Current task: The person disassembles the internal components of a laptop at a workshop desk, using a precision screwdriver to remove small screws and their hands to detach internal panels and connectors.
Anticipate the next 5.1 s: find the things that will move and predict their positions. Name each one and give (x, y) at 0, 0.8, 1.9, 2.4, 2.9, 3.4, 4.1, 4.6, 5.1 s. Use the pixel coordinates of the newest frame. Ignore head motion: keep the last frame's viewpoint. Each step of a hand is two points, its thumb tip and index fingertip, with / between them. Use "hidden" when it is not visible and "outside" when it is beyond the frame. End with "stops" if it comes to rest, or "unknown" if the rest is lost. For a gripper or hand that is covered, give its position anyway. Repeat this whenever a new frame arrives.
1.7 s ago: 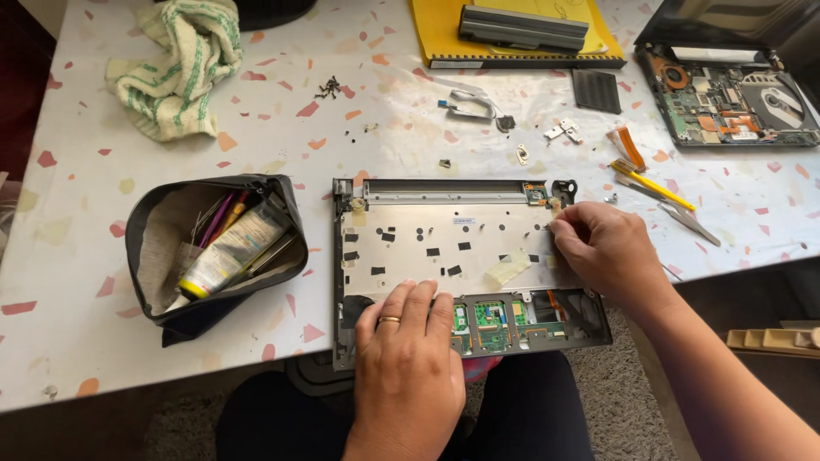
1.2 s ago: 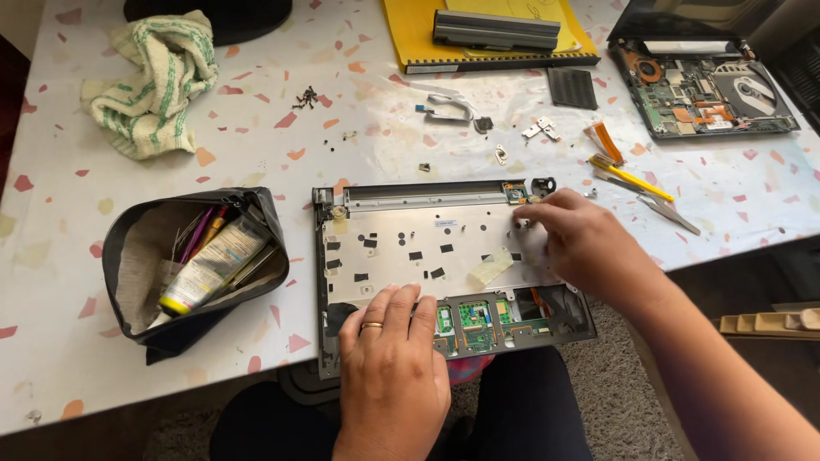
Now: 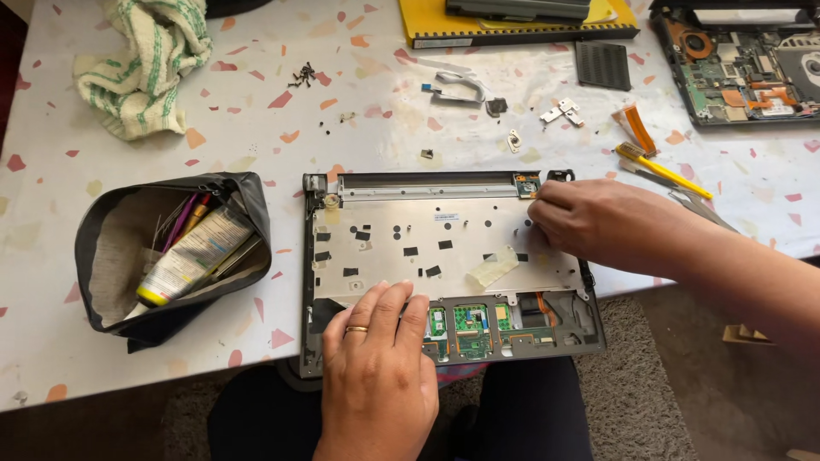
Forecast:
strip of yellowish tape: (493, 266) (493, 266) (510, 265) (518, 242) (522, 279) (517, 284) (525, 290) stops
left hand: (413, 348)/(426, 299) (413, 352)/(424, 300) (467, 254)/(478, 270) (492, 221)/(497, 234) (477, 253)/(485, 266) (470, 305)/(478, 311) (478, 308)/(488, 299) (476, 313)/(481, 314) (470, 319)/(481, 321)
right hand: (547, 230)/(555, 229) (555, 232)/(541, 227) (559, 269)/(548, 263) (524, 250)/(518, 238) (554, 276)/(538, 278) (557, 306)/(524, 281) (554, 266)/(550, 266) (550, 262)/(553, 271) (543, 261)/(551, 269)

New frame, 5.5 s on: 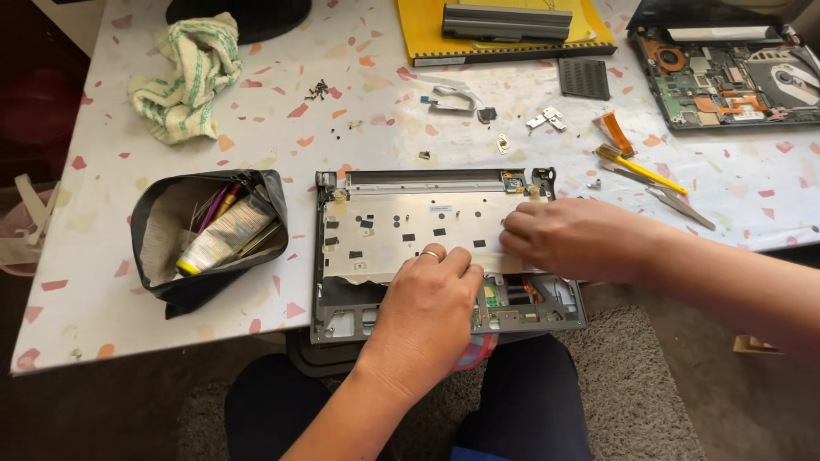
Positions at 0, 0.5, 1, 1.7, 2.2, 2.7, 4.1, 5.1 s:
left hand: (461, 296)/(468, 293) (459, 294)/(468, 291) (456, 295)/(467, 292) (454, 294)/(468, 289) (456, 294)/(468, 289) (456, 293)/(469, 291) (532, 254)/(534, 246) (523, 254)/(527, 260)
right hand: (521, 250)/(527, 253) (517, 252)/(526, 251) (521, 250)/(500, 244) (526, 235)/(507, 237) (529, 229)/(510, 231) (518, 232)/(512, 225) (539, 241)/(533, 250) (539, 251)/(531, 254)

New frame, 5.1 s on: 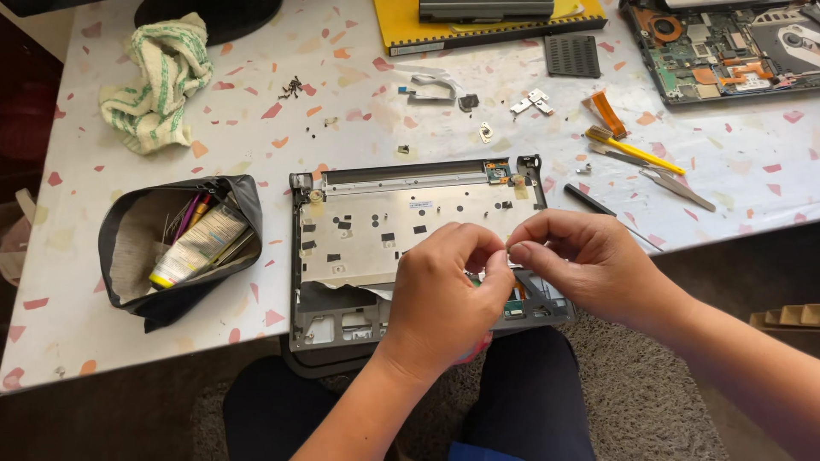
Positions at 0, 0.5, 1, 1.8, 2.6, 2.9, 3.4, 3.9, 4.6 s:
left hand: (495, 259)/(499, 265) (475, 247)/(477, 250) (443, 269)/(437, 274) (421, 288)/(417, 289) (416, 319)/(410, 323) (415, 325)/(411, 327) (413, 324)/(413, 326) (414, 327)/(412, 328) (431, 329)/(413, 326)
right hand: (516, 253)/(509, 256) (505, 225)/(499, 229) (503, 242)/(489, 233) (475, 237)/(473, 235) (465, 246)/(471, 243) (460, 246)/(479, 245) (467, 240)/(482, 245) (456, 246)/(483, 250) (462, 238)/(466, 235)

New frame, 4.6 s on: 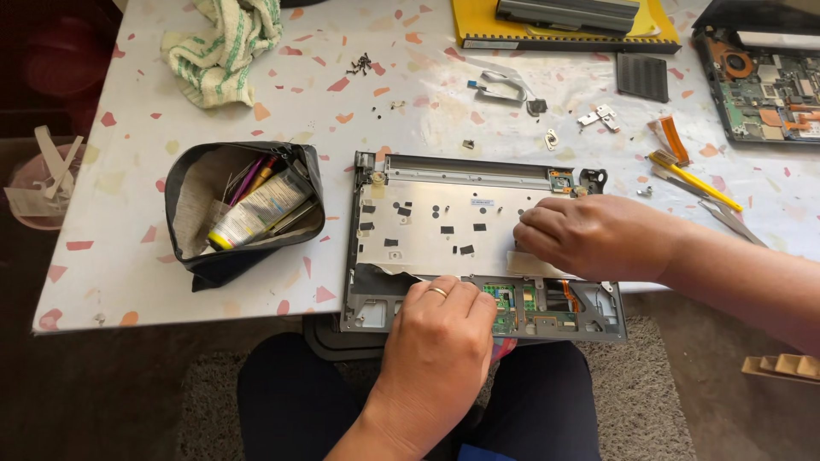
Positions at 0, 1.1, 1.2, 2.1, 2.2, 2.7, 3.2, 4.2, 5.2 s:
left hand: (498, 327)/(483, 322) (477, 319)/(480, 326) (480, 322)/(481, 324) (486, 333)/(481, 321) (488, 329)/(480, 320) (490, 340)/(479, 323) (489, 337)/(479, 322) (485, 330)/(483, 327) (504, 321)/(489, 293)
right hand: (532, 241)/(535, 239) (539, 248)/(530, 255) (519, 243)/(537, 247) (526, 229)/(532, 231) (548, 231)/(524, 232) (530, 241)/(520, 240) (538, 244)/(540, 252) (590, 244)/(612, 258) (495, 222)/(512, 238)

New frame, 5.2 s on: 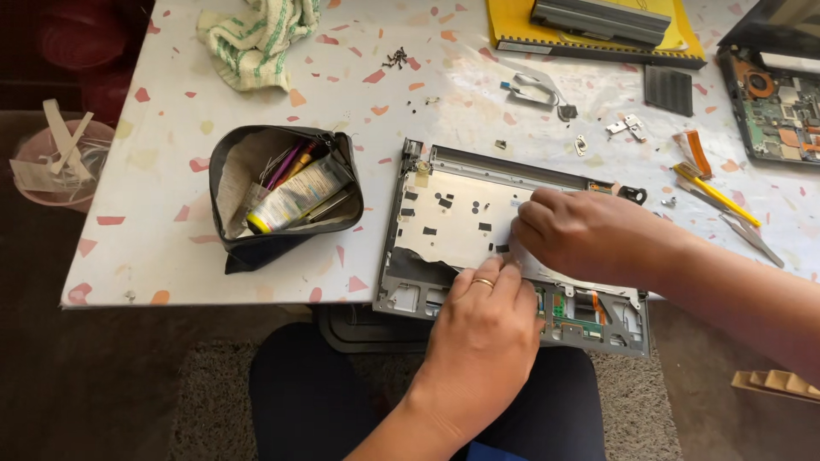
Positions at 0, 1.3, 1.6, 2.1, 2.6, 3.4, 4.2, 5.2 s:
black precision screwdriver: (691, 245) (691, 245) (691, 245) (691, 245) (691, 245) (691, 245) (691, 245) (749, 162)
left hand: (540, 321)/(527, 293) (522, 305)/(524, 290) (522, 307)/(524, 301) (526, 300)/(526, 294) (524, 303)/(527, 289) (554, 340)/(534, 287) (557, 333)/(559, 280) (508, 318)/(499, 290)
right hand: (533, 224)/(548, 240) (534, 231)/(519, 225) (529, 227)/(511, 222) (531, 210)/(525, 211) (533, 227)/(517, 220) (636, 178)/(598, 150) (668, 275)/(656, 251) (759, 164)/(795, 117)

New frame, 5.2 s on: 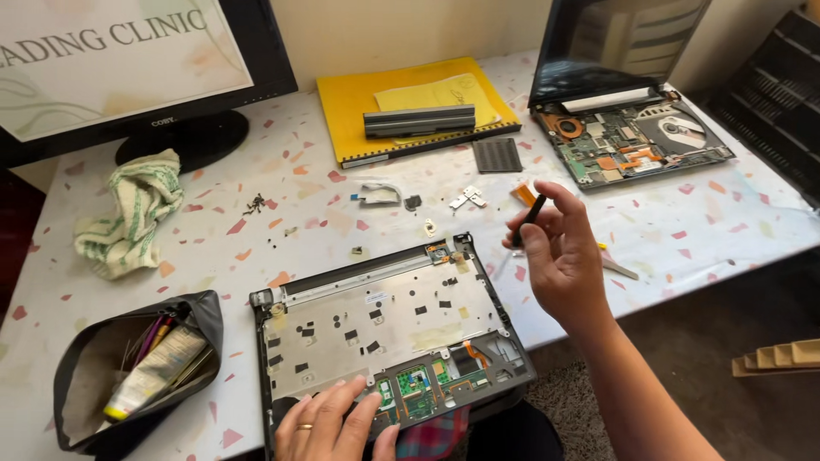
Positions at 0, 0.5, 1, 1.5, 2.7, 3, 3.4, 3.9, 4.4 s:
black precision screwdriver: (523, 230) (489, 275) (496, 262) (513, 266) (492, 272) (479, 241) (477, 244) (459, 259) (460, 257)
left hand: (394, 426)/(378, 400) (335, 424)/(325, 401) (304, 424)/(298, 395) (309, 421)/(302, 398) (312, 424)/(305, 400) (313, 422)/(306, 400) (311, 423)/(306, 401) (310, 424)/(306, 401) (308, 390)/(309, 375)
right hand: (530, 230)/(537, 189) (482, 284)/(483, 276) (487, 274)/(498, 274) (493, 273)/(500, 286) (471, 291)/(460, 268) (471, 241)/(480, 192) (471, 242)/(470, 206) (444, 253)/(443, 230) (452, 233)/(447, 218)

